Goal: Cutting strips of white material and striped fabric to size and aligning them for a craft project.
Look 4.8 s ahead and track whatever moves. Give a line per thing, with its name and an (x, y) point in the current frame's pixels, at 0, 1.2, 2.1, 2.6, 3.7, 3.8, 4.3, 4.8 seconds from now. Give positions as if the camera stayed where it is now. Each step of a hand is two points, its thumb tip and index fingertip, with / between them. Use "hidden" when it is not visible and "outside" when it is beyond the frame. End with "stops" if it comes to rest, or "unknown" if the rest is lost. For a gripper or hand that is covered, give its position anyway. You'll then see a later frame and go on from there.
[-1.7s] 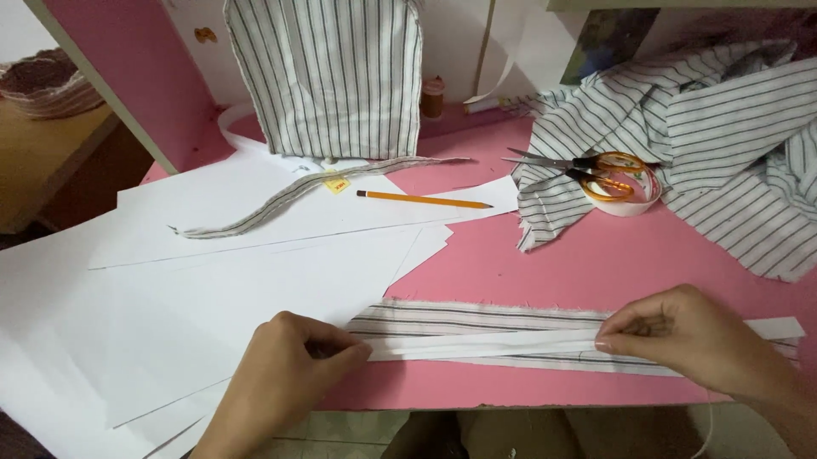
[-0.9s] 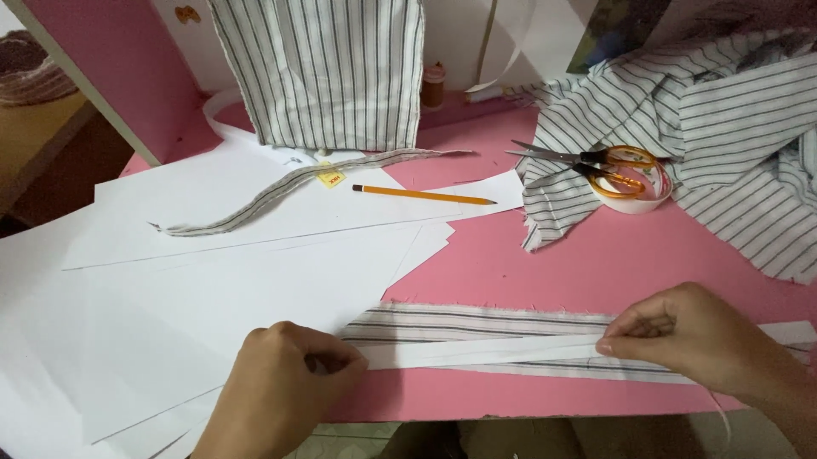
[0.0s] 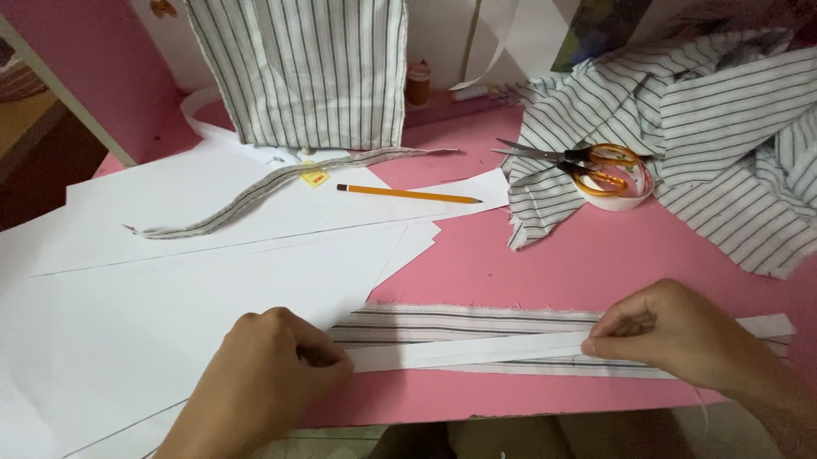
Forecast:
white paper strip: (543, 346) (543, 350) (552, 352) (564, 349) (570, 351) (572, 352) (569, 350) (565, 349)
narrow white tape strip: (543, 356) (543, 358) (552, 359) (564, 357) stops
left hand: (328, 371)/(336, 391) (323, 373)/(339, 395) (327, 371)/(277, 367) (455, 432)/(421, 351) (515, 455)/(469, 345) (519, 454)/(482, 352) (521, 456)/(511, 359) (555, 454)/(515, 348)
right hand: (585, 352)/(582, 352) (584, 355)/(586, 356) (584, 357)/(585, 355) (586, 355)/(587, 356) (594, 360)/(590, 357) (593, 361)/(591, 357) (595, 359)/(592, 355) (598, 358)/(599, 360)

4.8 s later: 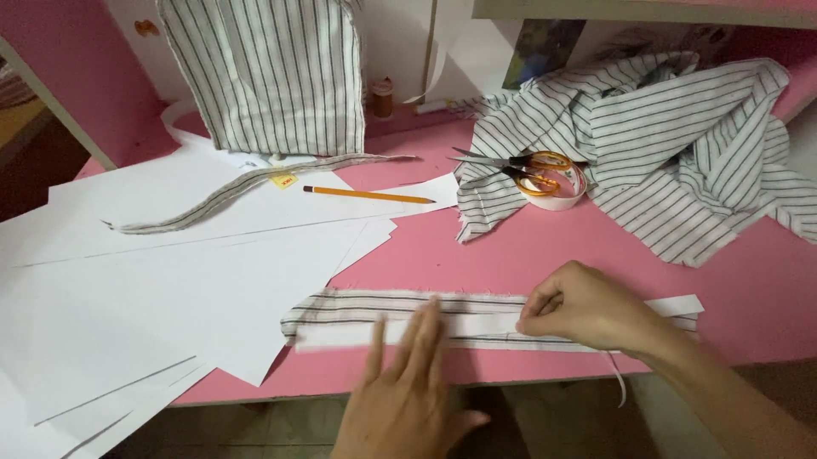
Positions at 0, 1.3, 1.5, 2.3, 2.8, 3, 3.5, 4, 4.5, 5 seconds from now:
narrow white tape strip: (495, 330) (498, 332) (509, 332) (521, 329) (533, 326) (532, 327) (530, 326) hidden hidden hidden
left hand: (483, 418)/(444, 321) (403, 388)/(355, 305) (489, 374)/(500, 296) (475, 331)/(505, 320) (476, 347)/(527, 320) (485, 345)/(520, 325) stops
right hand: (519, 330)/(521, 334) (523, 331)/(527, 337) (523, 330)/(527, 327) (582, 354)/(595, 356) (670, 325)/(684, 338) (681, 313)/(694, 332) (675, 311)/(676, 328) (669, 318)/(673, 328) stops

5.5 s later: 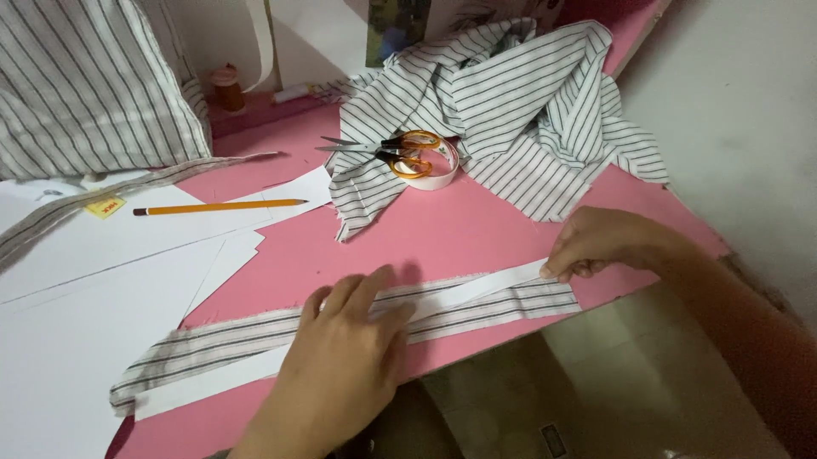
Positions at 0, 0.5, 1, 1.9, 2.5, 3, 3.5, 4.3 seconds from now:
white paper strip: (415, 306) (314, 347) (351, 327) (310, 341) (466, 290) (322, 353) (425, 317) (376, 343)
left hand: (401, 341)/(414, 313) (461, 302)/(452, 307) (446, 311)/(458, 314) (434, 303)/(432, 310) (453, 309)/(448, 292) (505, 268)/(521, 262) (495, 263)/(535, 259) (434, 312)/(442, 307)
right hand: (545, 276)/(555, 282) (543, 275)/(553, 281) (540, 273)/(547, 276) (540, 273)/(548, 277) (547, 262)/(552, 260) (545, 259)/(543, 257) (555, 269)/(564, 270) (536, 258)/(554, 256)

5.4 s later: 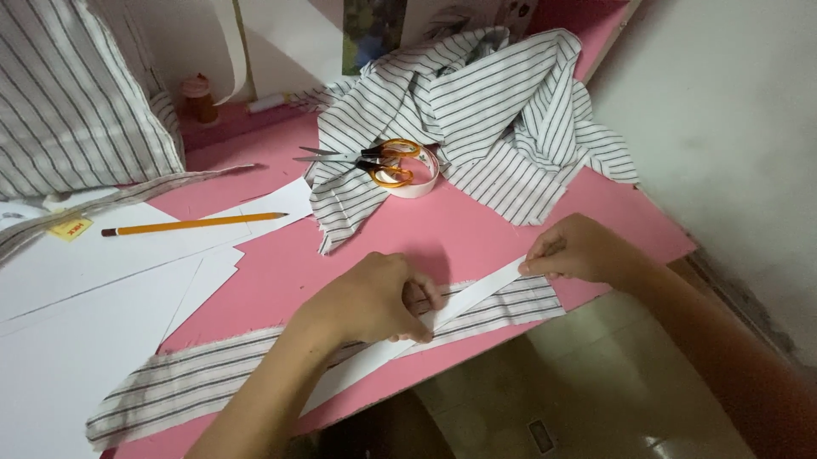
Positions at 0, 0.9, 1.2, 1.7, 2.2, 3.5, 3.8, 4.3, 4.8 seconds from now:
white paper strip: (377, 356) (394, 356) (395, 353) (401, 353) (401, 352) (411, 349) (415, 332) (357, 342) (272, 354)
left hand: (423, 337)/(432, 316) (442, 335)/(443, 315) (444, 333)/(446, 316) (457, 314)/(443, 312) (450, 310)/(439, 310) (461, 318)/(461, 286) (485, 296)/(471, 244) (423, 337)/(423, 339) (361, 294)/(368, 327)
right hand: (520, 268)/(524, 270) (528, 254)/(527, 259) (523, 250)/(523, 250) (520, 250)/(520, 249) (518, 252)/(520, 246) (530, 255)/(530, 241) (519, 231)/(522, 237) (503, 158)/(516, 179) (437, 173)/(462, 191)

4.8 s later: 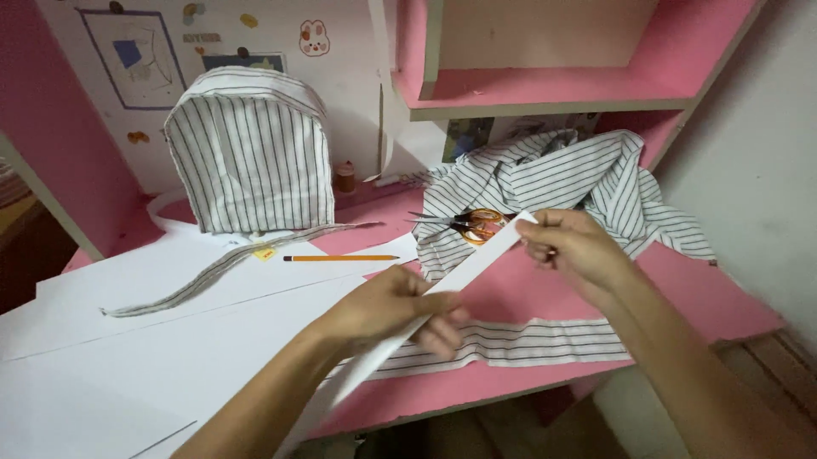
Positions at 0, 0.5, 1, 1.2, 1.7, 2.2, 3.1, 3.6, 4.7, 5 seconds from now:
white paper strip: (396, 339) (415, 284) (392, 274) (393, 277) (433, 280) stops
orange-handled scissors: (460, 222) (460, 222) (460, 222) (460, 222) (460, 222) (463, 216) (447, 242) (453, 269) (427, 362) (426, 361)
wide white tape strip: (386, 77) (386, 77) (386, 77) (386, 77) (386, 77) (386, 77) (361, 22) (357, 59) (365, 82) (364, 80)
left hand: (464, 297)/(465, 324) (353, 331)/(348, 355) (269, 306)/(283, 328) (261, 308)/(284, 316) (283, 259)/(266, 285) (169, 195)/(185, 232) (384, 200)/(384, 208) (387, 241)/(393, 245) (401, 280)/(406, 274) (399, 281)/(406, 274)
right hand: (517, 226)/(536, 240) (572, 223)/(592, 235) (558, 243)/(572, 254) (554, 250)/(563, 259) (492, 222)/(490, 215) (471, 228)/(465, 208) (442, 257)/(441, 250) (448, 283)/(442, 285) (434, 392)/(426, 360) (432, 399)/(428, 354)

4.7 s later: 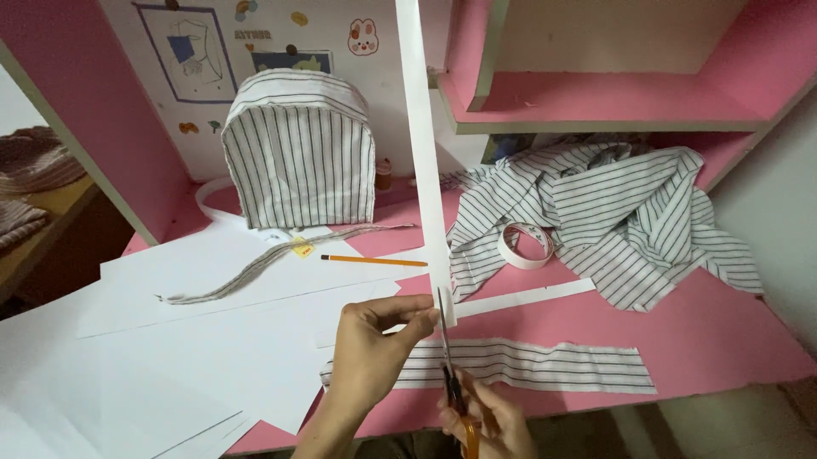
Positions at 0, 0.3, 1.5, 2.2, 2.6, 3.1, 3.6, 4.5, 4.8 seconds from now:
orange-handled scissors: (451, 376) (450, 378) (447, 375) (499, 407) (467, 398) (449, 365) stops
wide white tape strip: (420, 128) (420, 128) (419, 119) (405, 120) (413, 138) (420, 144) (425, 147) stops
left hand: (437, 314)/(440, 306) (435, 316)/(441, 307) (426, 309)/(437, 310) (414, 298)/(422, 304) (424, 312)/(432, 319) (432, 325)/(438, 334) (436, 332)/(433, 357) (437, 340)/(439, 361) (441, 343)/(440, 362)
right hand: (455, 408)/(450, 373) (454, 417)/(452, 370) (443, 413)/(444, 366) (508, 412)/(489, 406) (464, 431)/(453, 398) (439, 403)/(431, 357) (448, 409)/(431, 361) (434, 396)/(428, 350) (439, 400)/(432, 357)

